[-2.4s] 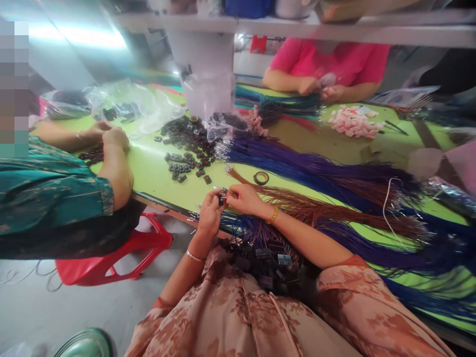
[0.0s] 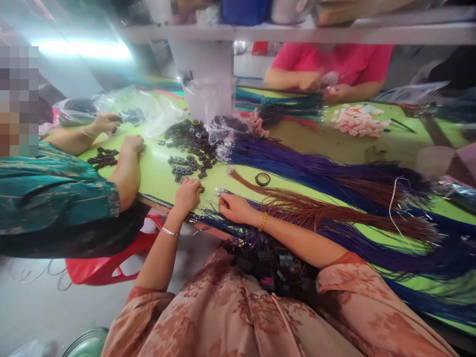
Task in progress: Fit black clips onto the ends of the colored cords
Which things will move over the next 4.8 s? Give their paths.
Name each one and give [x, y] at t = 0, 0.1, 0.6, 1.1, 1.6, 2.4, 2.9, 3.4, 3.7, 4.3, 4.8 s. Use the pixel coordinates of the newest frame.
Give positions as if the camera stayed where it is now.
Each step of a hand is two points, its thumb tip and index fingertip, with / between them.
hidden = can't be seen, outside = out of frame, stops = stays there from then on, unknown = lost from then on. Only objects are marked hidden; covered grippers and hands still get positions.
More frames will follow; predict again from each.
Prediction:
small black clip: [202, 189] [201, 191] [202, 193] [212, 199] [216, 202] [217, 201] [217, 200] [220, 201] [221, 201] [223, 203] [225, 198]
left hand: [200, 188]/[203, 190] [200, 191]/[202, 190] [200, 191]/[199, 187] [212, 197]/[213, 192] [216, 201]/[215, 196] [218, 199]/[216, 195] [217, 198]/[216, 193] [218, 199]/[220, 194] [219, 199]/[221, 194] [223, 200]/[221, 196] [223, 196]/[221, 194]
right hand: [223, 206]/[221, 208] [222, 206]/[220, 207] [217, 198]/[218, 200] [220, 200]/[226, 206] [220, 202]/[224, 207] [235, 192]/[236, 194] [225, 193]/[226, 195] [227, 203]/[229, 204] [226, 203]/[229, 204] [226, 203]/[228, 205] [233, 181]/[232, 184]

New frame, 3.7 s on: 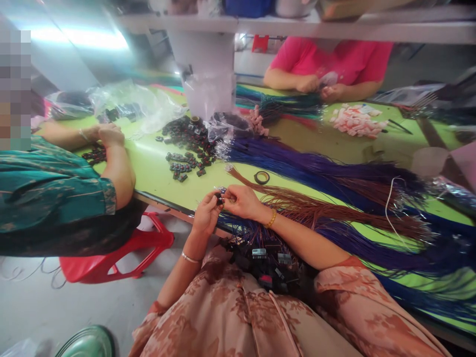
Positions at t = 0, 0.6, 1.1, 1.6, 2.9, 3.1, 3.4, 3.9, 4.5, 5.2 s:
small black clip: hidden hidden hidden hidden hidden hidden hidden hidden [185, 182] [198, 187]
left hand: [218, 196]/[219, 192] [222, 197]/[220, 194] [222, 194]/[220, 192] [222, 194]/[220, 192] [224, 196]/[222, 193] [226, 197]/[224, 194] [268, 231]/[275, 221] [235, 205]/[235, 200] [185, 187]/[190, 184] [200, 188]/[199, 183]
right hand: [225, 201]/[228, 202] [225, 201]/[227, 203] [232, 178]/[231, 182] [230, 176]/[229, 176] [230, 198]/[230, 201] [230, 198]/[231, 202] [230, 191]/[230, 195] [218, 209]/[219, 213] [217, 198]/[216, 199] [218, 195]/[219, 197]

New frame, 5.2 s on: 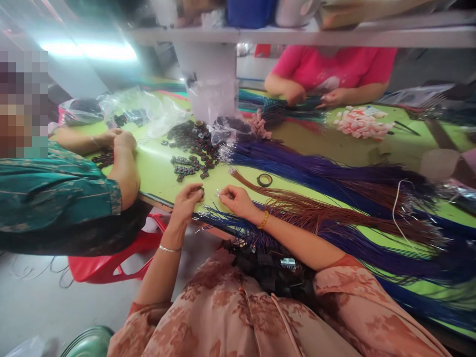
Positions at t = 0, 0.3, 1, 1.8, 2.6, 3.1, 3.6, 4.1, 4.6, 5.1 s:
small black clip: [202, 190] [212, 196] [217, 202] [214, 203] [222, 202] [226, 202] stops
left hand: [203, 191]/[202, 186] [212, 196]/[213, 189] [217, 199]/[215, 196] [214, 200]/[212, 197] [222, 199]/[222, 195] [227, 201]/[223, 197] stops
right hand: [221, 198]/[222, 200] [222, 202]/[224, 205] [222, 203]/[223, 206] [236, 195]/[236, 197] [231, 203]/[232, 205] [230, 205]/[232, 206] [233, 194]/[234, 198] [244, 179]/[244, 179] [225, 181]/[226, 184] [234, 199]/[237, 204]

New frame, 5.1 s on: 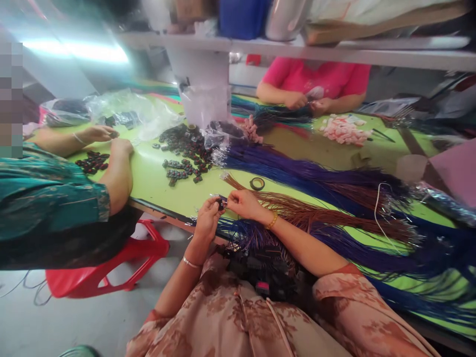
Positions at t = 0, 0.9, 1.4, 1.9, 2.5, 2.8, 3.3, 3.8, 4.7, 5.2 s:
small black clip: hidden hidden hidden hidden [192, 187] [203, 198] [207, 201] [210, 205] stops
left hand: [220, 202]/[219, 199] [224, 204]/[221, 201] [281, 262]/[291, 253] [197, 180]/[201, 182] [192, 185]/[191, 182] [203, 195]/[203, 191] [205, 199]/[206, 194] [210, 202]/[209, 199] [210, 206]/[210, 201] [212, 203]/[212, 199]
right hand: [228, 202]/[231, 207] [228, 204]/[229, 207] [216, 215]/[218, 216] [216, 213]/[214, 214] [210, 194]/[211, 196] [212, 200]/[213, 202] [214, 204]/[215, 206] [214, 208]/[215, 211] [221, 196]/[221, 199] [221, 208]/[223, 209]

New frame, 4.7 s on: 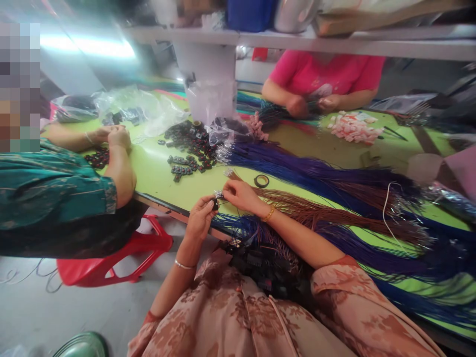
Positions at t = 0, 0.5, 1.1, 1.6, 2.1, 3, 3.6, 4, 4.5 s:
left hand: [214, 202]/[214, 197] [216, 199]/[216, 195] [220, 201]/[219, 198] [221, 200]/[220, 197] [220, 200]/[218, 197] [219, 200]/[218, 197] [223, 201]/[220, 197] [223, 200]/[221, 198] [288, 266]/[298, 255]
right hand: [225, 193]/[225, 195] [225, 204]/[226, 205] [224, 206]/[225, 208] [225, 200]/[226, 203] [238, 185]/[238, 188] [226, 198]/[228, 201] [226, 203]/[228, 204] [228, 204]/[227, 204] [223, 203]/[224, 208]

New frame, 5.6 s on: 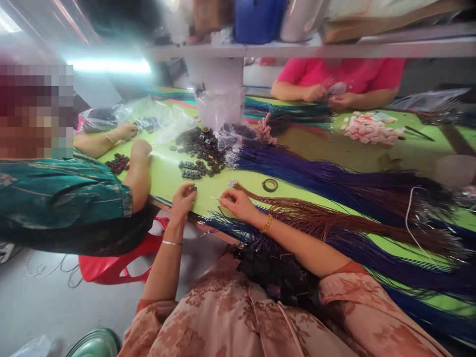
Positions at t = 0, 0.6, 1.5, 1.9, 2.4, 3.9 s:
small black clip: hidden [218, 202] [222, 211] [220, 213] [222, 212] [228, 210]
right hand: [220, 201]/[222, 204] [228, 207]/[228, 207] [227, 209]/[227, 211] [240, 200]/[240, 201] [237, 198]/[236, 199] [232, 210]/[232, 211]

